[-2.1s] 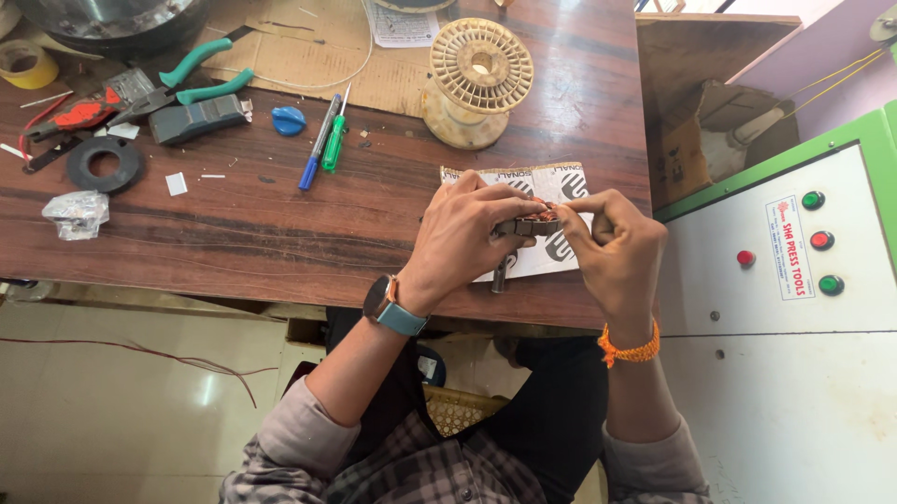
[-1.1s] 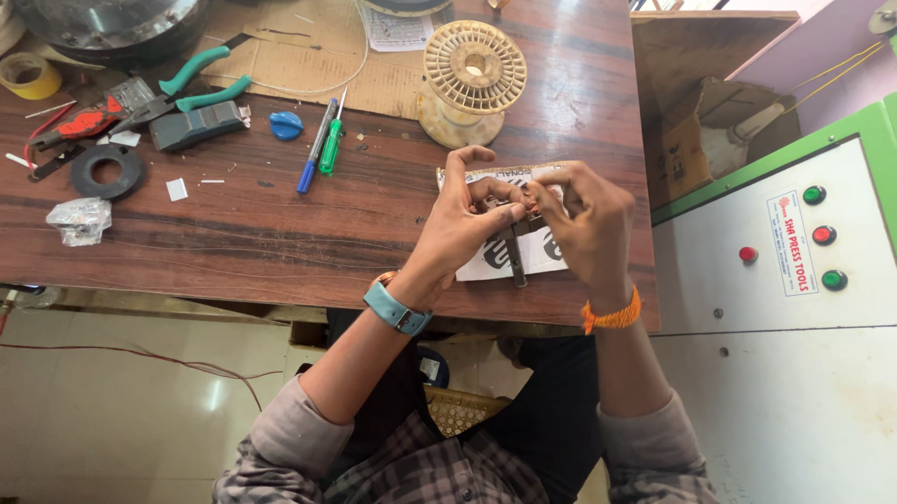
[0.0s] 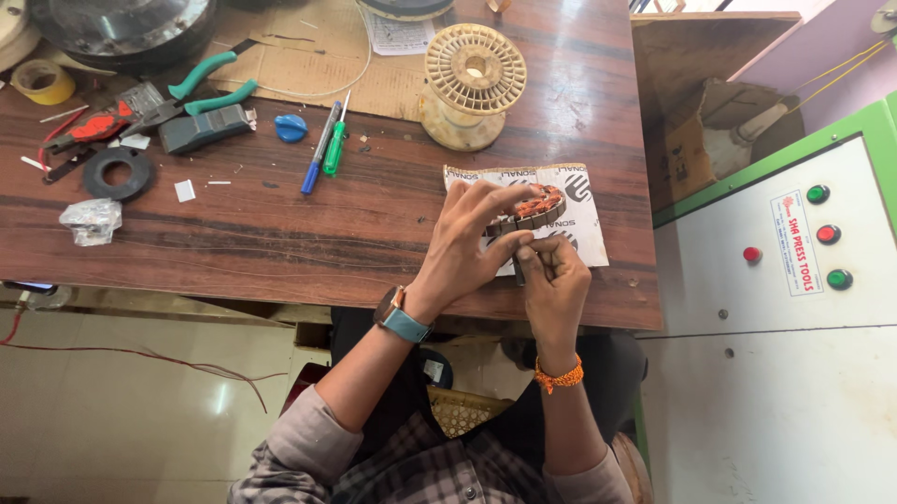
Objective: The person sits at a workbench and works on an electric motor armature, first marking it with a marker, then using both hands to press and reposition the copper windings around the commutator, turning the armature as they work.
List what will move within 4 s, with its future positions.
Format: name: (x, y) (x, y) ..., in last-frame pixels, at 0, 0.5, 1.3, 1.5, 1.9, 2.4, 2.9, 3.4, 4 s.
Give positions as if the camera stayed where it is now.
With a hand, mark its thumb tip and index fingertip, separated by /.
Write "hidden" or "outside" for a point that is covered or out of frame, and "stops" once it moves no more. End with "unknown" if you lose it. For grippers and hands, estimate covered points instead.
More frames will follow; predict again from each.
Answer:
left hand: (527, 237)/(530, 189) (526, 239)/(523, 203) (517, 240)/(529, 207) (520, 240)/(532, 206) (526, 240)/(527, 192) (521, 204)/(487, 131) (487, 206)/(471, 155) (499, 216)/(500, 181) (520, 244)/(520, 198)
right hand: (523, 245)/(523, 254) (528, 256)/(524, 259) (570, 221)/(579, 216) (561, 209)/(573, 201) (544, 193)/(553, 186) (522, 186)/(539, 182) (512, 240)/(513, 246) (521, 260)/(510, 261) (511, 278)/(503, 278)

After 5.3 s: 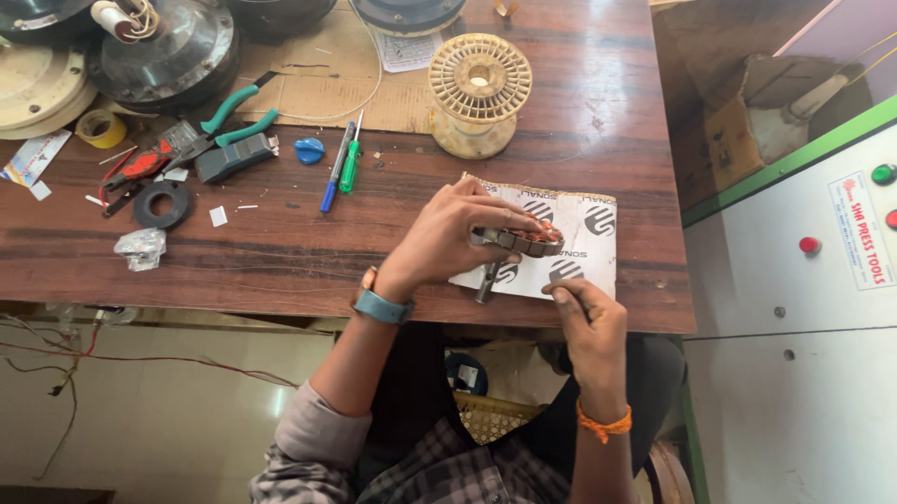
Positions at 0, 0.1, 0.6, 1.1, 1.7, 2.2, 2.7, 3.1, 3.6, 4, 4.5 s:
left hand: (513, 263)/(535, 225) (518, 263)/(529, 222) (535, 260)/(532, 231) (526, 224)/(501, 154) (513, 223)/(506, 172) (514, 234)/(515, 203) (530, 253)/(533, 214) (528, 254)/(533, 223) (522, 258)/(531, 225) (527, 257)/(533, 225) (520, 217)/(490, 149)
right hand: (557, 289)/(548, 290) (560, 293)/(552, 292) (558, 223)/(549, 216) (545, 224)/(531, 207) (549, 265)/(546, 258) (513, 294)/(512, 293) (598, 270)/(600, 275) (560, 205)/(566, 202) (571, 205)/(579, 201) (562, 183)/(569, 182) (528, 176)/(541, 173)

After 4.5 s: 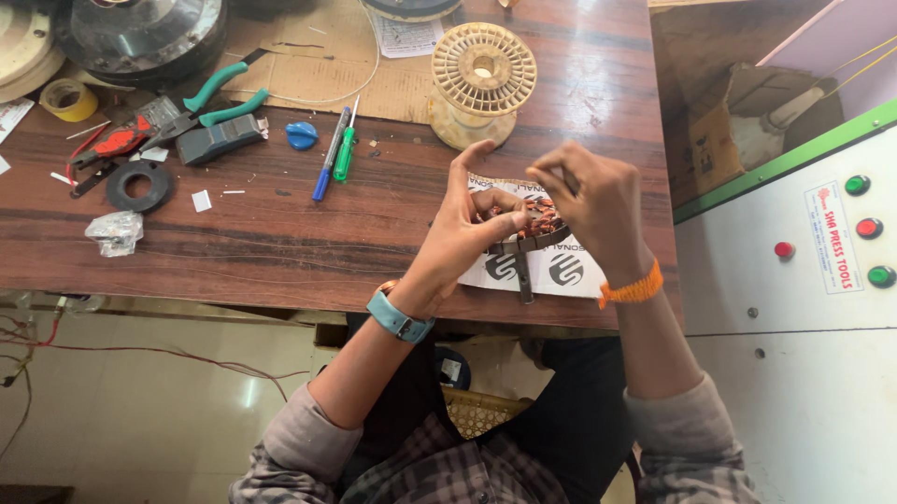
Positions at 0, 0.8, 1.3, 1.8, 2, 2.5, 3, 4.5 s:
left hand: (520, 214)/(489, 143) (529, 259)/(523, 206) (540, 256)/(547, 222) (536, 214)/(499, 147) (531, 216)/(494, 143) (503, 229)/(489, 170) (543, 252)/(532, 203) (531, 239)/(512, 186)
right hand: (528, 173)/(541, 171) (532, 285)/(534, 288) (577, 221)/(584, 220) (539, 183)/(556, 182) (537, 195)/(554, 192) (512, 264)/(517, 274) (561, 269)/(562, 267) (529, 183)/(539, 179)

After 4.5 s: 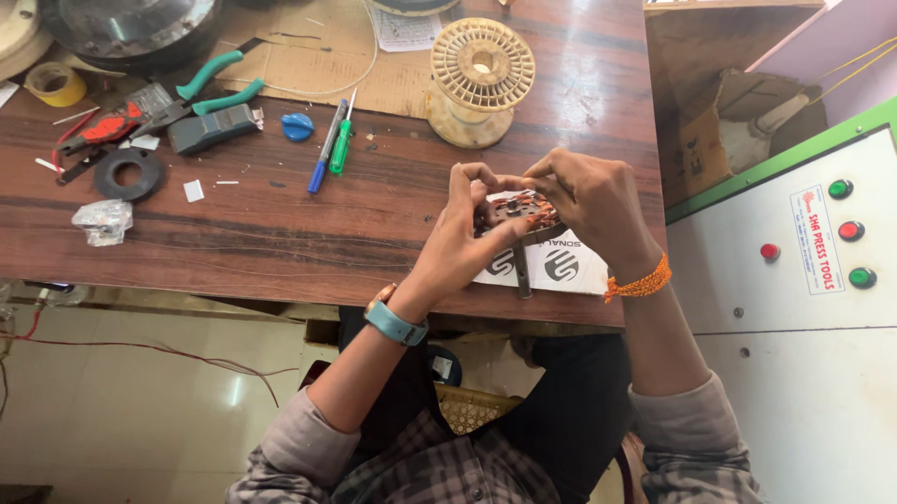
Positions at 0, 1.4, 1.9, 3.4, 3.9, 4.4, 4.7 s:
left hand: (527, 235)/(508, 182) (527, 243)/(536, 217) (533, 242)/(544, 214) (539, 248)/(548, 212) (533, 244)/(548, 210) (528, 209)/(504, 168) (521, 212)/(494, 169)
right hand: (526, 179)/(535, 176) (590, 238)/(598, 238) (561, 201)/(576, 203) (576, 263)/(579, 268) (562, 197)/(575, 196) (537, 190)/(555, 188) (530, 219)/(541, 216)

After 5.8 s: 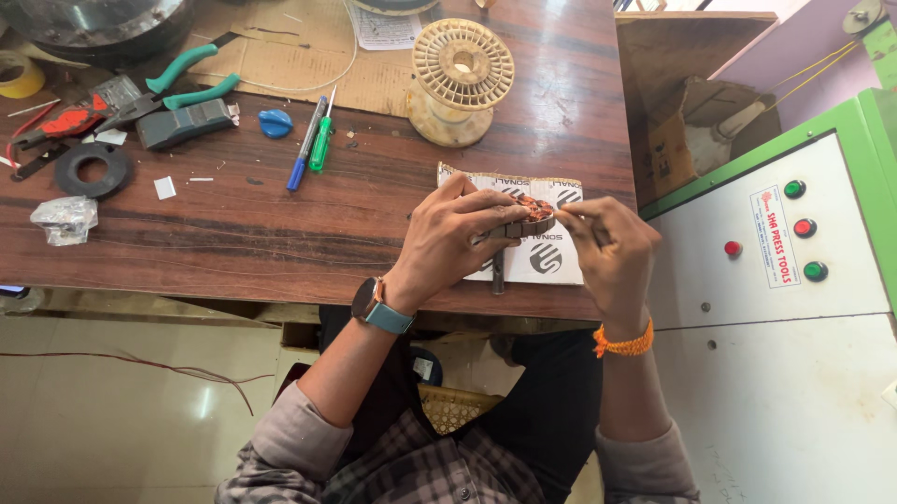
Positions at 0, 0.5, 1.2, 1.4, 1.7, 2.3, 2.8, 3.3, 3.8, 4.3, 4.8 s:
left hand: (514, 243)/(527, 209) (522, 244)/(509, 188) (494, 220)/(476, 165) (490, 223)/(475, 173) (513, 243)/(516, 195) (511, 242)/(513, 204) (505, 205)/(477, 155) (499, 225)/(484, 197) (518, 252)/(516, 218) (509, 244)/(523, 215) (519, 211)/(493, 145)
right hand: (558, 212)/(568, 209) (529, 191)/(539, 185) (499, 244)/(506, 248) (492, 261)/(498, 269) (532, 270)/(534, 270) (533, 195)/(547, 192) (508, 188)/(526, 184) (511, 246)/(519, 251) (531, 277)/(533, 282) (550, 215)/(560, 214) (526, 184)/(537, 182)

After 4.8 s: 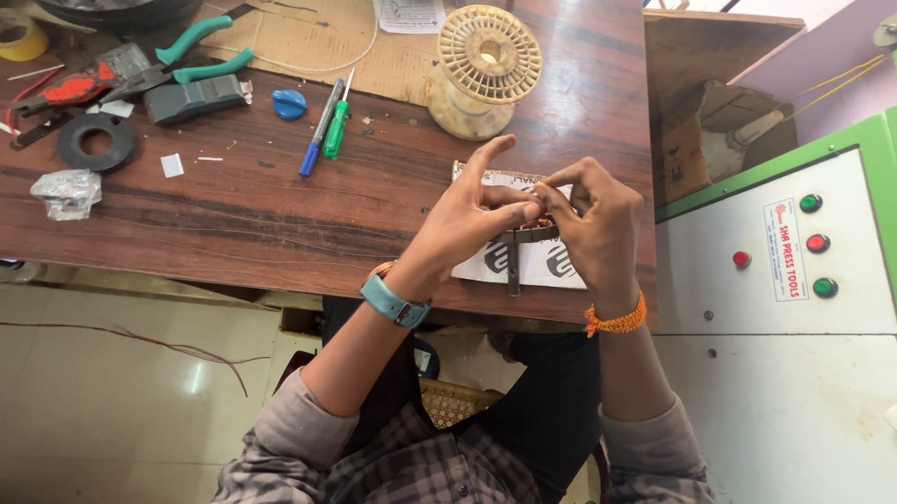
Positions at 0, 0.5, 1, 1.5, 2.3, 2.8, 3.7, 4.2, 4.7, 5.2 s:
copper-wound motor armature with shaft: (516, 224) (518, 217) (524, 221) (527, 223) (525, 211) (531, 216) (527, 224) (521, 221) (523, 213) (536, 217)
left hand: (536, 212)/(512, 142) (500, 225)/(491, 166) (522, 248)/(535, 214) (534, 246)/(544, 211) (517, 226)/(497, 169) (531, 251)/(526, 190) (526, 236)/(542, 208) (543, 218)/(524, 152) (510, 218)/(496, 151) (540, 249)/(544, 192)
right hand: (544, 184)/(556, 184) (510, 260)/(513, 270) (571, 265)/(575, 266) (564, 198)/(577, 195) (526, 241)/(536, 245) (538, 269)/(539, 273) (567, 207)/(577, 206) (545, 185)/(564, 184) (518, 252)/(521, 260) (545, 269)/(546, 269)

